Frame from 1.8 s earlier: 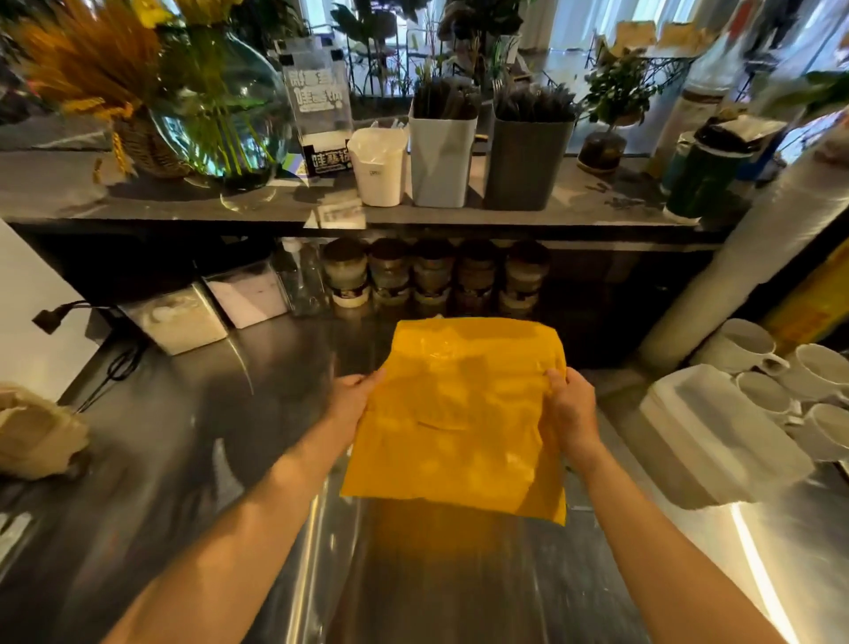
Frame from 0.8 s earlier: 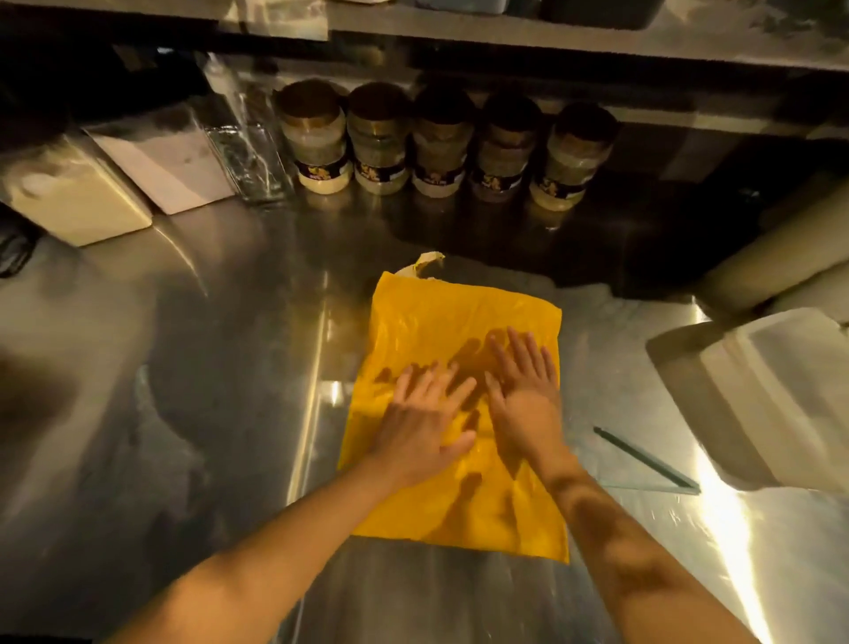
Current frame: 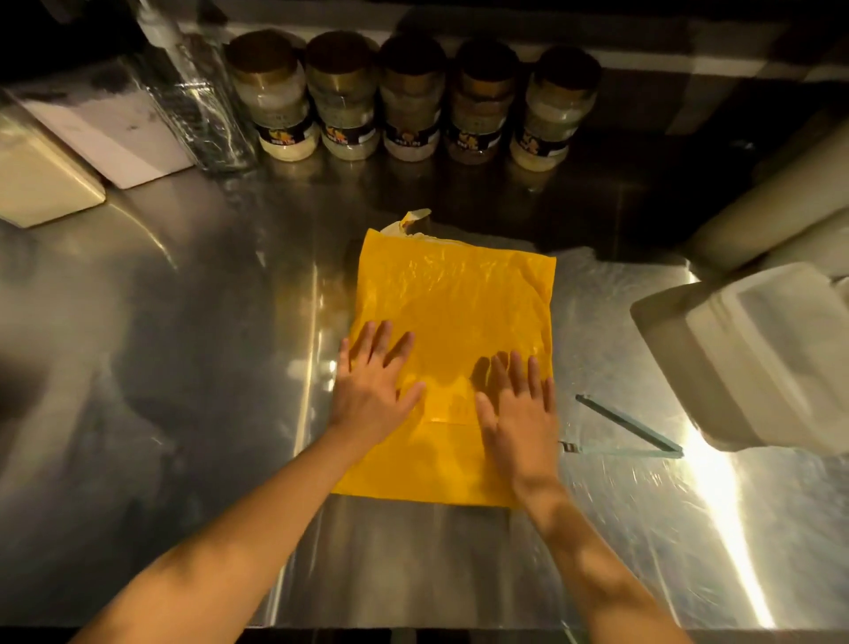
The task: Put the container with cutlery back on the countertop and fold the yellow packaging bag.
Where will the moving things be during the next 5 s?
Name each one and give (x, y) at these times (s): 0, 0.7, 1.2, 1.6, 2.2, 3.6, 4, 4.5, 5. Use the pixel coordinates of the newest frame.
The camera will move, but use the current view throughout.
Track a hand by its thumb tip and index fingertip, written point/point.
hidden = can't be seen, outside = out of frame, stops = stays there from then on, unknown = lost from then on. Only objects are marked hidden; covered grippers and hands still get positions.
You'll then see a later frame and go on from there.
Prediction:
yellow packaging bag: (451, 368) (439, 379) (438, 392) (441, 367) (431, 375) (431, 391) (427, 395) stops
left hand: (422, 382)/(409, 336) (355, 333)/(352, 334) (330, 308)/(343, 294) (342, 340)/(345, 334) (327, 303)/(319, 310) (418, 380)/(418, 345) (423, 391)/(415, 344) (402, 364)/(390, 327) (426, 368)/(418, 327)
right hand: (482, 392)/(498, 355) (532, 347)/(528, 355) (566, 334)/(555, 315) (542, 356)/(538, 345) (537, 314)/(529, 326) (475, 396)/(460, 397) (457, 369)/(469, 341) (477, 373)/(492, 334) (469, 392)/(485, 355)

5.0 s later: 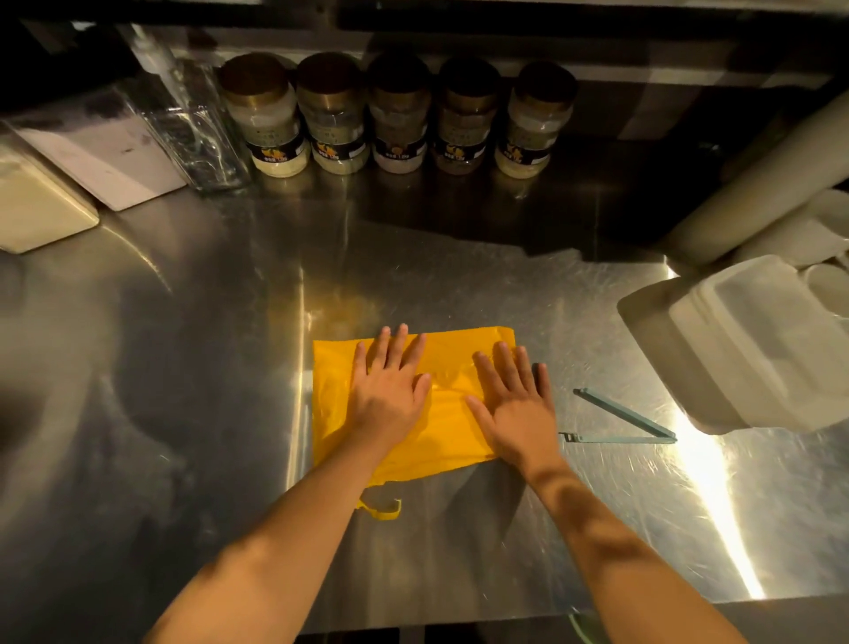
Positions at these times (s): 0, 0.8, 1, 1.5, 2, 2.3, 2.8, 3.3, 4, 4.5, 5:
yellow packaging bag: (427, 401) (430, 381) (428, 359) (434, 366) (418, 417) (418, 395) (415, 393) (416, 390) (416, 408) (427, 364) (429, 368)
left hand: (428, 372)/(417, 333) (399, 352)/(412, 341) (383, 344)/(394, 327) (371, 382)/(386, 378) (378, 371)/(383, 349) (382, 365)/(363, 321) (406, 395)/(398, 356) (408, 392)/(398, 357) (405, 399)/(392, 367) (385, 335)/(368, 313) (390, 380)/(392, 315)
right hand: (470, 393)/(482, 356) (475, 372)/(530, 361) (459, 365)/(463, 365) (483, 371)/(472, 359) (457, 376)/(464, 356) (468, 358)/(465, 315) (431, 387)/(435, 361) (430, 385)/(437, 356) (448, 394)/(450, 373) (469, 360)/(498, 325) (472, 397)/(468, 335)

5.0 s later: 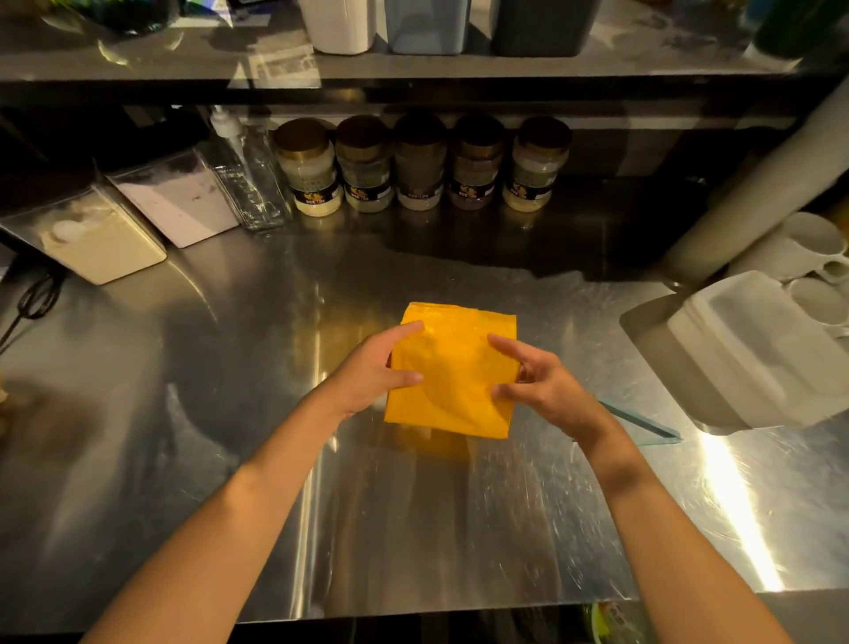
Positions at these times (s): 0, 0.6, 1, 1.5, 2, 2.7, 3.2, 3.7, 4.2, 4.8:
yellow packaging bag: (454, 369) (452, 378) (454, 383) (446, 407) (447, 411) (503, 443) (746, 553) outside outside outside
left hand: (420, 380)/(420, 326) (415, 378)/(413, 356) (409, 356)/(412, 346) (417, 404)/(429, 371) (435, 433)/(437, 390) (501, 426)/(479, 436) (751, 517)/(723, 514) outside outside outside/(691, 641)
right hand: (491, 392)/(486, 340) (487, 372)/(490, 370) (483, 356)/(491, 363) (467, 400)/(472, 381) (459, 417)/(469, 392) (515, 434)/(527, 420) (761, 569)/(767, 551) outside outside outside

